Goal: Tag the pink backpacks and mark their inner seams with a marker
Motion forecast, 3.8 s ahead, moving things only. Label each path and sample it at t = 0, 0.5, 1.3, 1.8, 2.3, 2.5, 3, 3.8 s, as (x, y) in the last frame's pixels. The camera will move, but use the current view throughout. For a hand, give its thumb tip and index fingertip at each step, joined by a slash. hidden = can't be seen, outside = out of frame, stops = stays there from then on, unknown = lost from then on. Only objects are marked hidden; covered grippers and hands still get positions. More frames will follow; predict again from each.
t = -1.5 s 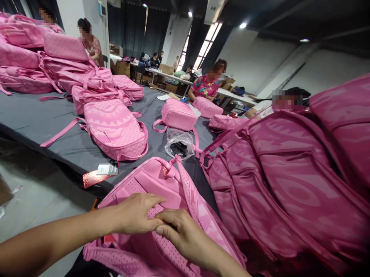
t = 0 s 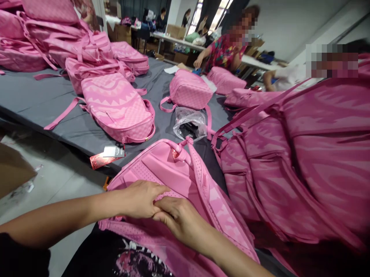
pink patterned backpack: (176, 208) (177, 207) (182, 203) (179, 202) (174, 197) (172, 199) (168, 206) (163, 195)
left hand: (165, 215)/(170, 194) (166, 210)/(173, 193) (161, 202)/(168, 186) (150, 172)/(149, 147) (148, 172)/(148, 146) (150, 172)/(147, 145) (151, 171)/(147, 145) (146, 169)/(146, 146)
right hand: (152, 214)/(156, 223) (155, 208)/(159, 220) (163, 211)/(163, 217) (177, 183)/(163, 180) (154, 165)/(154, 165) (151, 162)/(154, 166) (156, 156)/(154, 160) (155, 155)/(153, 155)

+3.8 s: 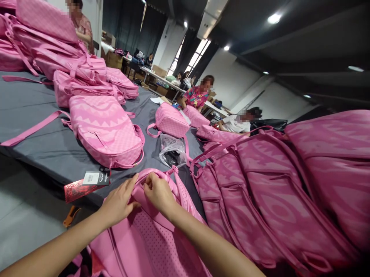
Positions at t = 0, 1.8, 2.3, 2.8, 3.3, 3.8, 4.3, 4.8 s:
pink patterned backpack: (153, 231) (269, 135) (196, 95) (182, 110) stops
green marker: hidden (285, 201) (260, 230) (233, 261) outside outside outside outside
left hand: (135, 200)/(138, 174) (338, 76)/(335, 71) (193, 107)/(197, 103) (196, 145)/(194, 144) (206, 216)/(203, 206) (211, 248)/(208, 238) (193, 269)/(200, 234) (186, 259)/(187, 235)
right hand: (148, 185)/(145, 184) (253, 154)/(240, 157) unknown

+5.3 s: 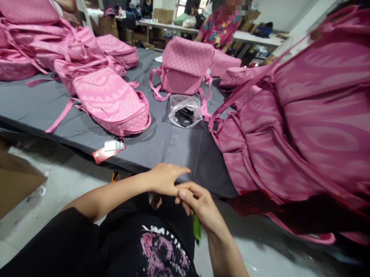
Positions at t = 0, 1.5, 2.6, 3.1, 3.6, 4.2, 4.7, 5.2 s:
pink patterned backpack: (112, 102) (112, 102) (130, 79) (169, 153) (178, 153) (157, 170) (168, 170) (167, 157)
green marker: (197, 227) (189, 221) hidden hidden (196, 177) (200, 219) (191, 200) (186, 195)
left hand: (187, 194)/(192, 177) (173, 171)/(175, 158) (72, 53)/(76, 47) (149, 186)/(144, 156) (167, 170)/(166, 169) (130, 169)/(122, 163) (202, 156)/(198, 149) (193, 137)/(187, 134)
right hand: (180, 189)/(177, 191) (174, 180)/(171, 174) unknown

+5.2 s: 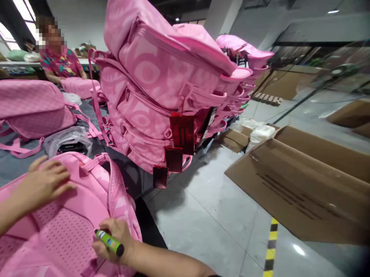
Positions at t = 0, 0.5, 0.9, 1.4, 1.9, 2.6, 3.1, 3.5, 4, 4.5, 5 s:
pink patterned backpack: (66, 223) (67, 241) (63, 237) (65, 235) (68, 239) outside outside (97, 257) (94, 247) (91, 242) (93, 237)
green marker: (109, 242) (122, 193) (108, 191) (108, 191) (106, 191) (61, 253) (81, 234) (97, 234) (100, 213) (86, 204) (86, 202)
left hand: (73, 181)/(67, 182) (87, 199)/(81, 198) (83, 199)/(83, 202) (84, 197)/(82, 201) (82, 197)/(81, 200) outside (45, 212)/(41, 185) (74, 210)/(70, 171) (68, 199)/(76, 170) (75, 196)/(75, 167) (75, 194)/(76, 167)
right hand: (90, 246)/(95, 228) (105, 190)/(109, 193) (93, 191)/(100, 194) (92, 192)/(100, 194) (90, 194)/(98, 195) outside (70, 229)/(49, 230) (84, 228)/(67, 228) (88, 218)/(84, 201) (74, 215)/(78, 211) (78, 208)/(73, 207)

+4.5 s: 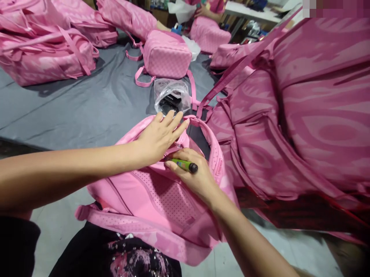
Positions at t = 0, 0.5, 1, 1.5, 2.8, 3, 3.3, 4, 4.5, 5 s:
pink patterned backpack: (159, 189) (163, 183) (167, 180) (164, 181) (169, 199) (171, 207) (177, 202) (168, 184) (165, 182) (161, 184)
green marker: (181, 164) (182, 163) (180, 162) (179, 163) (162, 166) (163, 166) (166, 167) (157, 157) stops
left hand: (169, 146)/(188, 122) (169, 143)/(185, 122) (168, 139)/(184, 121) (170, 137)/(185, 121) (141, 146)/(174, 120) (140, 141)/(174, 121) (130, 142)/(161, 109) (133, 136)/(161, 111) stops
right hand: (169, 164)/(170, 162) (174, 161)/(169, 156) (173, 161)/(171, 155) (172, 160)/(171, 156) (154, 162)/(153, 156) (155, 162)/(154, 156) (158, 164)/(156, 158) (146, 155)/(145, 149) (148, 153)/(147, 148) (146, 151)/(144, 146)

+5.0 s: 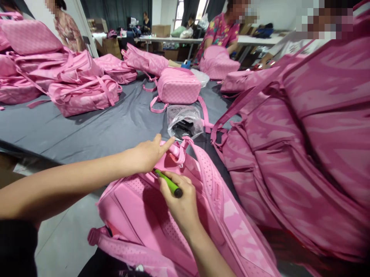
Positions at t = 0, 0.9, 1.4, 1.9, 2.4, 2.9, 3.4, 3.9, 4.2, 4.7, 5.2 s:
pink patterned backpack: (173, 215) (158, 171) (155, 181) (137, 181) (137, 181) (137, 181) (142, 184) (145, 202) (142, 200) (126, 208) (130, 223)
green marker: (169, 183) (183, 141) (199, 125) (212, 128) (194, 122) (191, 124) (206, 137) (173, 173) (168, 175) (153, 168) (152, 162)
black tag card: hidden hidden hidden (178, 134) (160, 124) (175, 126) (182, 130) (164, 170) hidden hidden hidden
black tag card: hidden hidden hidden (194, 145) (185, 122) (182, 126) (179, 130) (176, 134) stops
left hand: (150, 160)/(172, 138) (154, 162)/(176, 137) (156, 158)/(174, 136) (171, 130)/(171, 127) (157, 126)/(154, 127) (168, 128)/(168, 130) (158, 151)/(159, 131) (150, 175)/(148, 141) (146, 179)/(145, 145) (141, 185)/(141, 149) (138, 184)/(141, 152)
right hand: (158, 177)/(157, 172) (179, 138)/(184, 136) (195, 125)/(195, 124) (193, 126)/(199, 130) (187, 120)/(188, 122) (177, 125)/(176, 130) (188, 135)/(184, 133) (176, 175)/(164, 175) (173, 174)/(168, 179) (157, 172)/(148, 173) (148, 166)/(147, 172)

